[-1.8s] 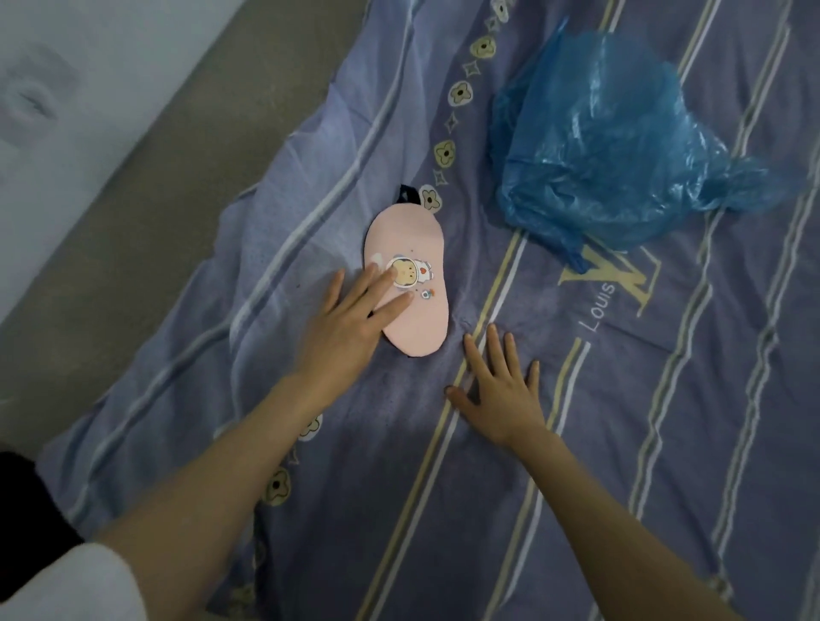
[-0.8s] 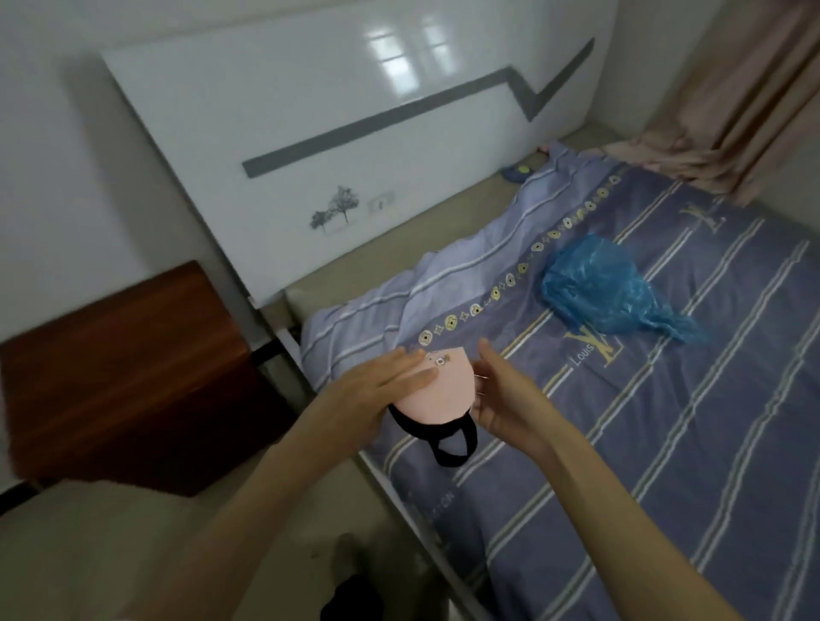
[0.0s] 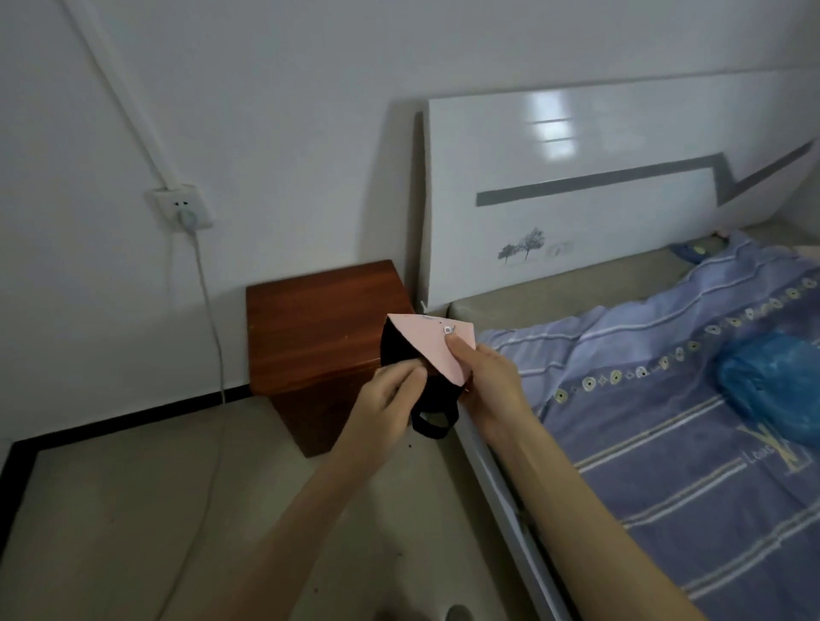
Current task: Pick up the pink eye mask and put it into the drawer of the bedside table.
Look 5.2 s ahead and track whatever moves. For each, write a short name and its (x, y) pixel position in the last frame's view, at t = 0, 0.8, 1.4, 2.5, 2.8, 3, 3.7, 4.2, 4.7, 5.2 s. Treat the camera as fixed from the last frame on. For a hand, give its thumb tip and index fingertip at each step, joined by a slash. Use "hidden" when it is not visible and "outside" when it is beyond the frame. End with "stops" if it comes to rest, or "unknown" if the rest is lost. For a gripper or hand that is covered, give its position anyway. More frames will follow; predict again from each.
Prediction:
pink eye mask: (429, 352) (492, 319) (494, 323) (372, 397) (369, 414) (398, 417) (404, 394) (407, 425) (316, 400) (307, 406)
wooden bedside table drawer: (331, 389) (331, 389) (331, 389) (331, 389) (331, 389) (331, 389) (332, 351) (338, 374) (341, 393) (353, 403)
left hand: (424, 371)/(443, 373) (377, 300)/(409, 283) (437, 353)/(449, 365) (362, 369)/(356, 368) (333, 397)/(330, 394) (313, 404)/(276, 403) (299, 394)/(267, 393) (296, 419)/(276, 427) (300, 432)/(279, 437) (301, 432)/(277, 434)
right hand: (445, 335)/(437, 341) (513, 320)/(515, 304) (515, 320)/(504, 298) (374, 370)/(373, 369) (376, 389)/(372, 390) (389, 391)/(413, 374) (401, 373)/(408, 354) (404, 402)/(409, 398) (329, 398)/(329, 396) (323, 406)/(322, 408)

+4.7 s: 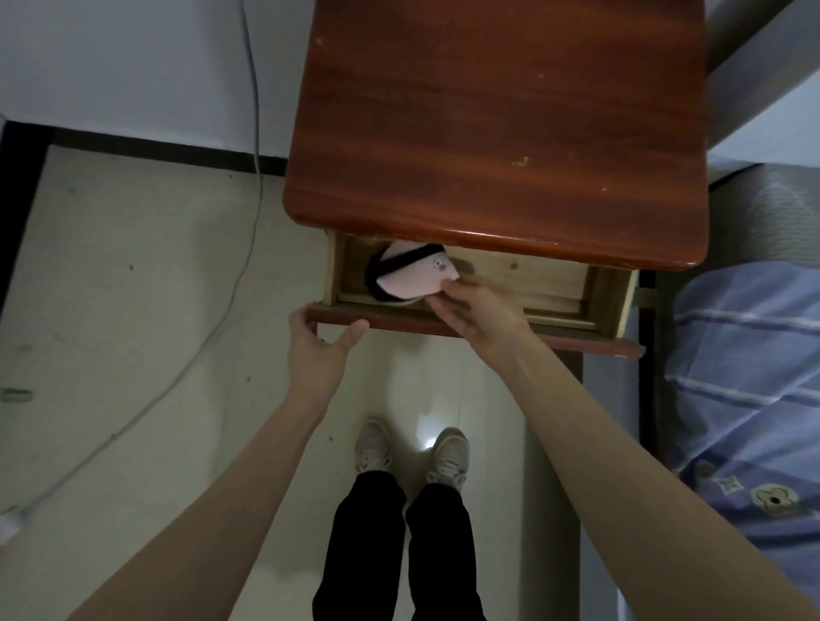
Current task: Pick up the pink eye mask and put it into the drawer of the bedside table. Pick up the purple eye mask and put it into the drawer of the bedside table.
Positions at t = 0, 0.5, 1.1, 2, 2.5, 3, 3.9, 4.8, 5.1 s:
pink eye mask: (410, 270) (389, 266) stops
right hand: (439, 287)/(439, 277) (419, 289)/(414, 287) (482, 359)/(485, 314) unknown

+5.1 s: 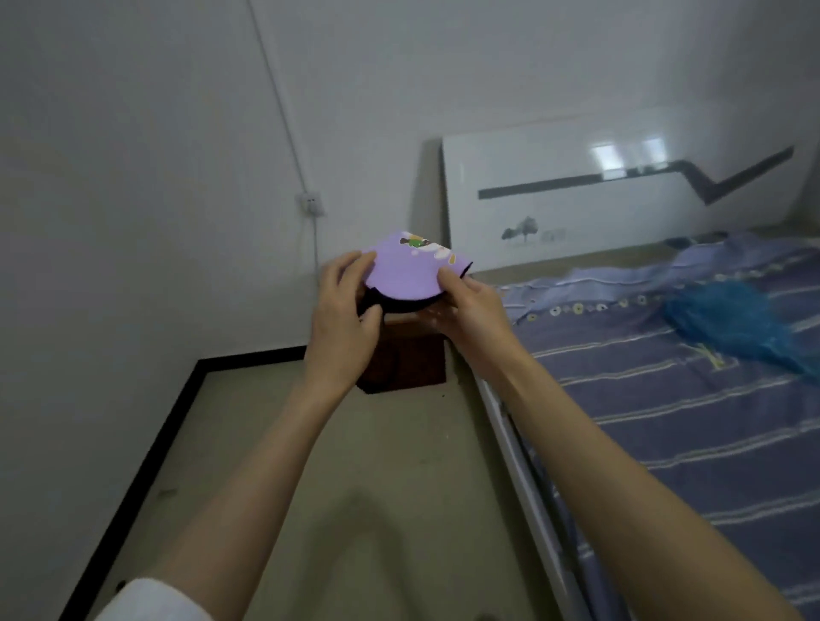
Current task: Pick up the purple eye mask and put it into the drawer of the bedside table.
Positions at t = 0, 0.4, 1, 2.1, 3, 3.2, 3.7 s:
purple eye mask: (414, 270) (423, 213) (379, 223) (398, 293) (402, 313) (401, 308) hidden
wooden bedside table drawer: (404, 327) (404, 327) (404, 327) (404, 327) (404, 327) (404, 327) (391, 314)
left hand: (366, 308)/(375, 261) (332, 214)/(340, 210) (360, 209)/(364, 209) (390, 293)/(391, 300) (367, 316)/(374, 326) (365, 312)/(373, 326) (360, 295)/(371, 307)
right hand: (435, 274)/(418, 275) (438, 224)/(430, 223) (391, 215)/(385, 221) (404, 300)/(404, 303) (413, 317)/(416, 316) (415, 314)/(414, 313) (435, 288)/(424, 302)

